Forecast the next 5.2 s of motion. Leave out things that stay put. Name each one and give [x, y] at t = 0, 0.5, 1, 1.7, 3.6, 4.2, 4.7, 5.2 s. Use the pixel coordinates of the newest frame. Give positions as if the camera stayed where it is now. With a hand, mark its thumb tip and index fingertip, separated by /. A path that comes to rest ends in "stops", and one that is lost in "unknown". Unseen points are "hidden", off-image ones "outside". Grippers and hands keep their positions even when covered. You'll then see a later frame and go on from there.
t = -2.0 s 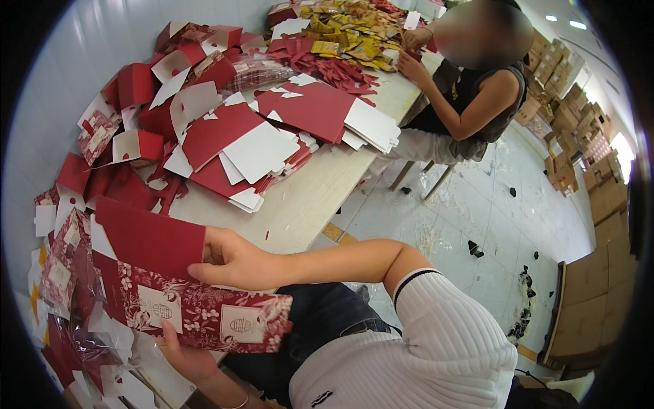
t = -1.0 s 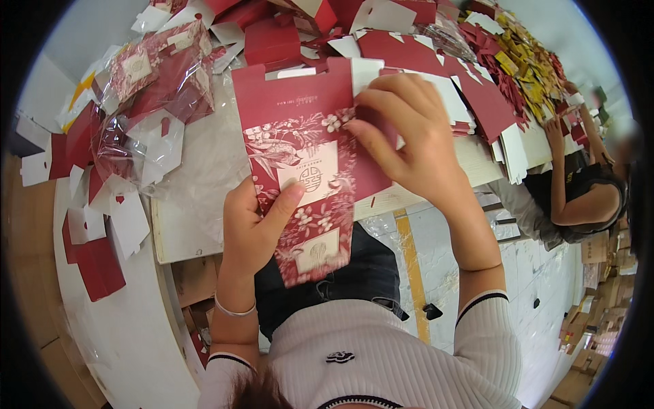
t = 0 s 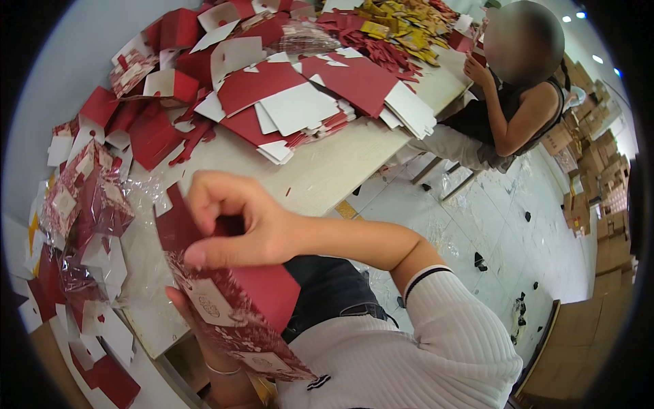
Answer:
red floral gift box: [230, 286] [156, 176] [166, 215] [176, 233] [204, 226] [169, 242] [223, 245] [213, 263]
red ribbon handle: hidden hidden hidden hidden hidden hidden [189, 106] [202, 193]
left hand: [162, 290]/[191, 242] [164, 240]/[93, 199] [158, 246]/[119, 215] [158, 246]/[135, 216] [234, 275]/[156, 253] [147, 258]/[125, 235] [224, 289]/[227, 282] [188, 240]/[204, 214]
right hand: [196, 268]/[212, 230] [175, 227]/[144, 121] [181, 215]/[160, 142] [205, 214]/[179, 165] [253, 238]/[241, 216] [202, 133]/[198, 127] [198, 91]/[194, 88] [194, 207]/[187, 208]

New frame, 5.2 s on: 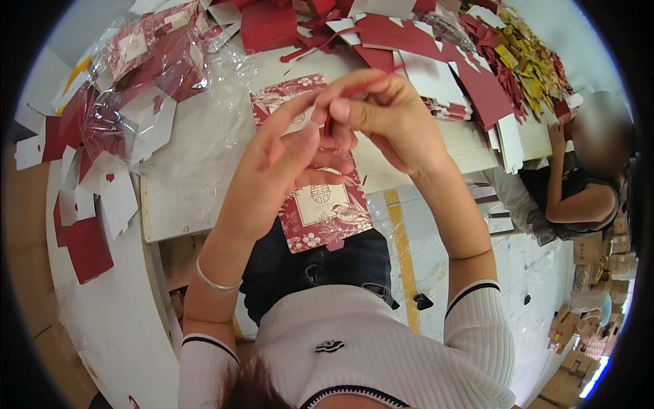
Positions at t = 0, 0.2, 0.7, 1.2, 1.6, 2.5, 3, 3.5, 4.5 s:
red floral gift box: [309, 169] [309, 169] [309, 169] [309, 169] [309, 169] [303, 152] [312, 168] stops
red ribbon handle: [353, 92] [366, 126] [329, 154] [315, 148] [331, 191] [322, 191] [337, 172] [329, 174] [335, 170]
left hand: [307, 128]/[330, 115] [307, 134]/[333, 128] [304, 150]/[306, 129] [318, 155]/[317, 132] [317, 199]/[311, 179] [312, 191]/[312, 182] [320, 203]/[321, 201] [317, 197]/[319, 200] [316, 184]/[328, 180]
right hand: [339, 98]/[320, 97] [365, 137]/[321, 128] [349, 165]/[343, 161] [331, 162]/[328, 154] [341, 185]/[329, 174] [339, 187]/[328, 179] [348, 177]/[339, 167] [350, 179]/[335, 168] [340, 170]/[336, 163]

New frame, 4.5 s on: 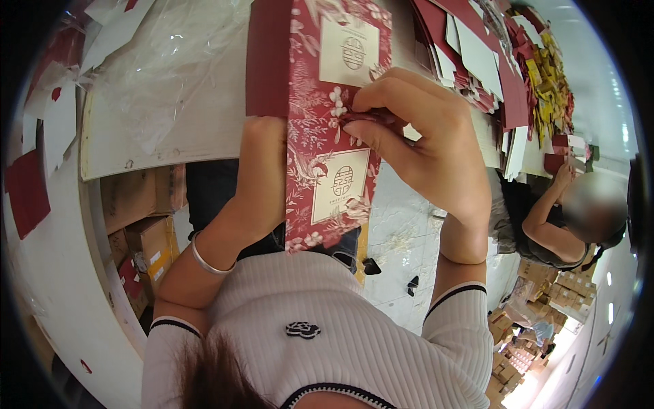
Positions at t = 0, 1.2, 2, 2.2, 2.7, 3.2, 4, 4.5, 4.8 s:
red floral gift box: [322, 107] [309, 112] [302, 108] [302, 107] [309, 100] [313, 100] [316, 85] [361, 152] [379, 44]
red ribbon handle: [363, 119] [347, 118] [359, 106] [339, 99] [363, 100] [369, 90] [379, 70] [383, 42] [366, 22]
left hand: [324, 129]/[339, 127] [323, 138]/[324, 115] [337, 144]/[335, 111] [341, 147]/[338, 109] [349, 144]/[341, 95] [340, 135]/[332, 97] [318, 119]/[300, 74] [309, 78]/[313, 59] outside
right hand: [367, 120]/[369, 110] [356, 122]/[354, 109] [355, 111]/[354, 97] [351, 106]/[352, 95] [355, 104]/[354, 94] [356, 113]/[348, 101] [379, 81]/[369, 65] outside [494, 19]/outside

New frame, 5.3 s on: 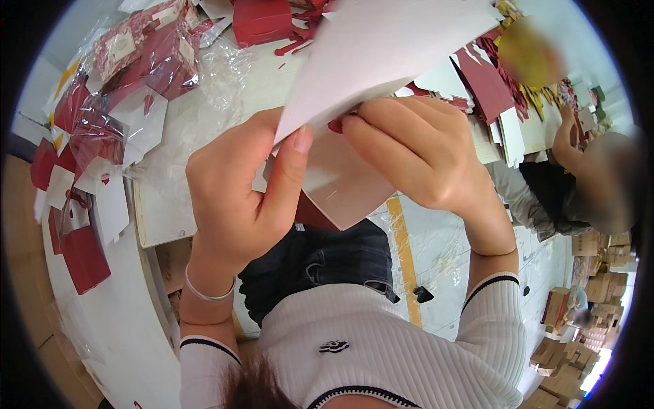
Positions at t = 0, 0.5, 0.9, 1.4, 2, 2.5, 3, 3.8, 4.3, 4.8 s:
red floral gift box: [342, 118] [315, 107] [301, 129] hidden hidden hidden hidden hidden hidden hidden
red ribbon handle: [337, 125] [308, 119] [284, 117] hidden hidden hidden hidden hidden hidden hidden
red floral gift box: [439, 72] [439, 72] [439, 72] [439, 72] [413, 43] [431, 58] [435, 33] [273, 86] [336, 120] [359, 151]
left hand: [299, 133]/[298, 121] [255, 129]/[259, 121] [210, 124]/[229, 101] [189, 137]/[208, 119] [268, 157]/[282, 151] [318, 132]/[332, 131] [325, 24]/outside [247, 81]/[277, 79] [244, 107]/[263, 110] [280, 158]/outside
right hand: [368, 153]/[365, 136] [428, 147]/[439, 74] [362, 203]/[352, 151] outside [387, 44]/[403, 40] [403, 45]/[402, 43] [446, 29]/[419, 19] [406, 84]/[402, 1] [389, 135]/[350, 42] [357, 73]/[218, 47]

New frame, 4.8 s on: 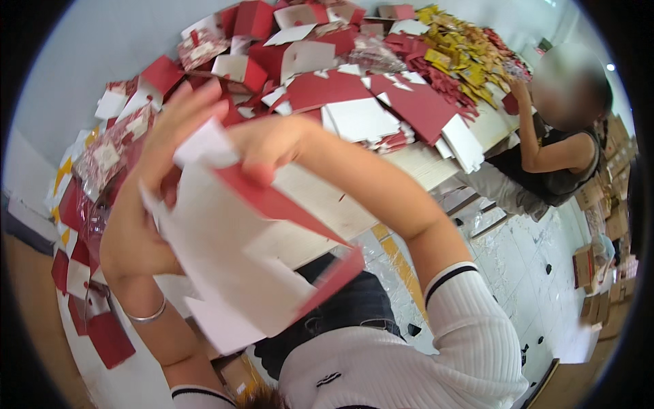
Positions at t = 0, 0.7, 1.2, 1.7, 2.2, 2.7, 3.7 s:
red floral gift box: [255, 240] [236, 177] [252, 210] [249, 229] [256, 223] [241, 216] [216, 205]
left hand: [223, 251]/[215, 117] [212, 217]/[186, 156] [242, 220]/[201, 177] [239, 242]/[226, 209] [255, 237]/[241, 215] [240, 235]/[213, 197] [212, 283]/[158, 242]
right hand: [252, 185]/[175, 177] [271, 186]/[289, 81] [294, 191]/[284, 139] [305, 225]/[286, 205] [290, 211]/[277, 211] [275, 211]/[260, 203] [268, 100]/[266, 98]

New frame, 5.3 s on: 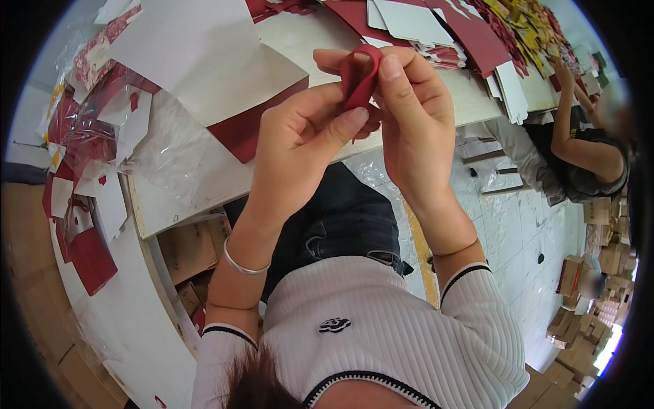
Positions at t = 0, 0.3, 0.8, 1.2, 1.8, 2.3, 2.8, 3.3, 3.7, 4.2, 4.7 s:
red floral gift box: [220, 72] [220, 72] [220, 72] [220, 72] [289, 146] [298, 133] [291, 130] [295, 134] [293, 135] [298, 139] [292, 142]
red ribbon handle: [361, 80] [357, 79] [371, 153] outside [317, 166] [319, 183] [335, 140] [322, 160] [322, 154] [328, 160] [315, 152]
left hand: [364, 109]/[368, 90] [350, 112]/[344, 100] [346, 166]/[335, 149] [139, 101]/[235, 80] [279, 177]/[287, 147] [295, 165]/[302, 149] [294, 162]/[305, 156] [300, 172]/[309, 169] [307, 173]/[310, 171] [301, 179]/[312, 179] [294, 168]/[306, 172]
right hand: [392, 56]/[365, 61] [389, 68]/[376, 57] [366, 164]/[354, 142] outside [324, 168]/[315, 155] [325, 183]/[319, 168] [343, 157]/[330, 136] [335, 167]/[320, 143] [347, 169]/[328, 143] [346, 170]/[324, 144] [329, 155]/[319, 142]

